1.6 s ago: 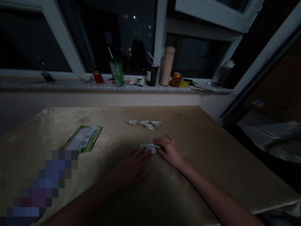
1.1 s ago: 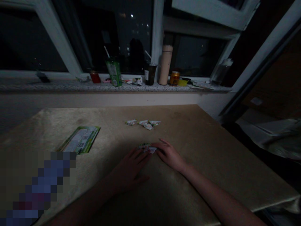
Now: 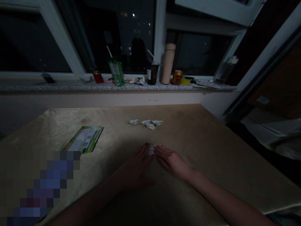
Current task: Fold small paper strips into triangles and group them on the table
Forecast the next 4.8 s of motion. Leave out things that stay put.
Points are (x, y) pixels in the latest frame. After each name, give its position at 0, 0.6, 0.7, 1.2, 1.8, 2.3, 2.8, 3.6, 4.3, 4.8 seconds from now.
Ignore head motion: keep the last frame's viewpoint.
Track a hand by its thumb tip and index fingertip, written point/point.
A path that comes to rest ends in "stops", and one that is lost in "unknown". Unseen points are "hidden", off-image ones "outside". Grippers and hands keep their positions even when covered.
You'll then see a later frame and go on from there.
left hand: (153, 183)/(155, 155) (153, 183)/(154, 156) (153, 183)/(154, 157) (153, 184)/(156, 155) (153, 183)/(156, 155) (154, 167)/(152, 149) (155, 172)/(153, 149) (156, 172)/(153, 150) (153, 167)/(146, 149) (151, 166)/(145, 150)
right hand: (158, 160)/(151, 154) (158, 160)/(151, 154) (158, 160)/(151, 153) (157, 159)/(150, 154) (156, 161)/(153, 148) (154, 166)/(152, 148) (157, 161)/(154, 149) (161, 155)/(159, 151) stops

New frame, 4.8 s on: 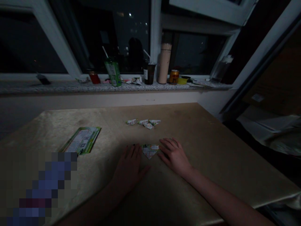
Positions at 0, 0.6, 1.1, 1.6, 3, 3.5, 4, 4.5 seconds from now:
left hand: (150, 165)/(143, 150) (148, 162)/(139, 147) (153, 173)/(153, 152) (151, 161)/(152, 156) (155, 171)/(157, 150) (156, 176)/(158, 152) (157, 177)/(158, 152) (160, 176)/(161, 153)
right hand: (159, 154)/(158, 148) (158, 156)/(158, 149) (159, 155)/(158, 149) (156, 159)/(154, 153) (158, 149)/(156, 148) (163, 152)/(159, 148) (163, 159)/(157, 154) (166, 152)/(162, 149)

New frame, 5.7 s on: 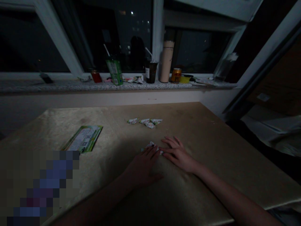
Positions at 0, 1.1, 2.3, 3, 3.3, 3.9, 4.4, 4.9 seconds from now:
left hand: (162, 178)/(161, 153) (162, 178)/(161, 153) (142, 147)/(140, 146) (142, 149)/(141, 146) (142, 149)/(143, 148) (141, 149)/(142, 142) (144, 152)/(141, 145) (141, 150)/(141, 148)
right hand: (165, 155)/(158, 150) (166, 155)/(161, 151) (159, 161)/(154, 155) (153, 162)/(148, 150) (152, 162)/(148, 150) stops

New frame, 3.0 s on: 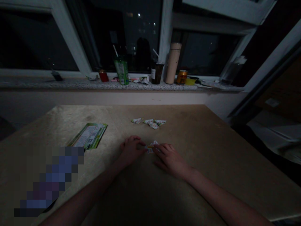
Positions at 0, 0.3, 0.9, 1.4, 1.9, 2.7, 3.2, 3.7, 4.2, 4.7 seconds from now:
small green and white printed folded paper: (152, 147) (152, 147) (152, 147) (152, 147) (151, 147) (152, 147) (153, 145) (150, 148) (148, 150) (147, 152)
left hand: (145, 149)/(144, 145) (145, 149)/(146, 148) (144, 149)/(146, 142) (147, 152)/(145, 145) (144, 150)/(144, 148) (142, 153)/(149, 151) (146, 156)/(153, 153) (153, 170)/(152, 151) (145, 159)/(145, 147) (146, 161)/(147, 149)

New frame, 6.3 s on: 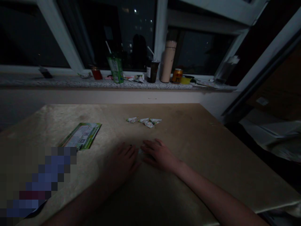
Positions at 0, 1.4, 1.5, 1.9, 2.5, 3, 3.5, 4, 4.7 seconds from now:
small green and white printed folded paper: (141, 152) (149, 147) (149, 148) (149, 146) (148, 145) (148, 145) (146, 144) (147, 145) (150, 145)
left hand: (139, 161)/(139, 152) (139, 154)/(143, 149) (137, 155)/(145, 150) (146, 154)/(146, 149) (144, 148)/(142, 148) (143, 146)/(144, 146) (150, 161)/(153, 151) (158, 177)/(154, 152) (155, 175)/(154, 150)
right hand: (145, 160)/(141, 149) (157, 153)/(156, 152) (157, 152)/(156, 152) (157, 148)/(156, 150) (152, 147)/(155, 147) (152, 146)/(154, 146) (152, 146)/(153, 146) (152, 146)/(153, 146) (158, 144)/(162, 145)

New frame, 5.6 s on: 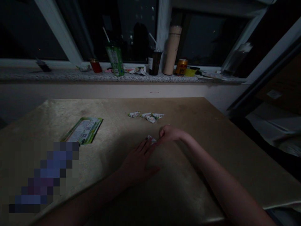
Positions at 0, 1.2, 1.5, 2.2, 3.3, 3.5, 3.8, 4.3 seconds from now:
left hand: (159, 169)/(157, 144) (159, 168)/(156, 144) (158, 168)/(155, 145) (149, 165)/(152, 145) (139, 166)/(142, 147) (139, 166)/(141, 147) (137, 167)/(140, 147) (144, 154)/(142, 150)

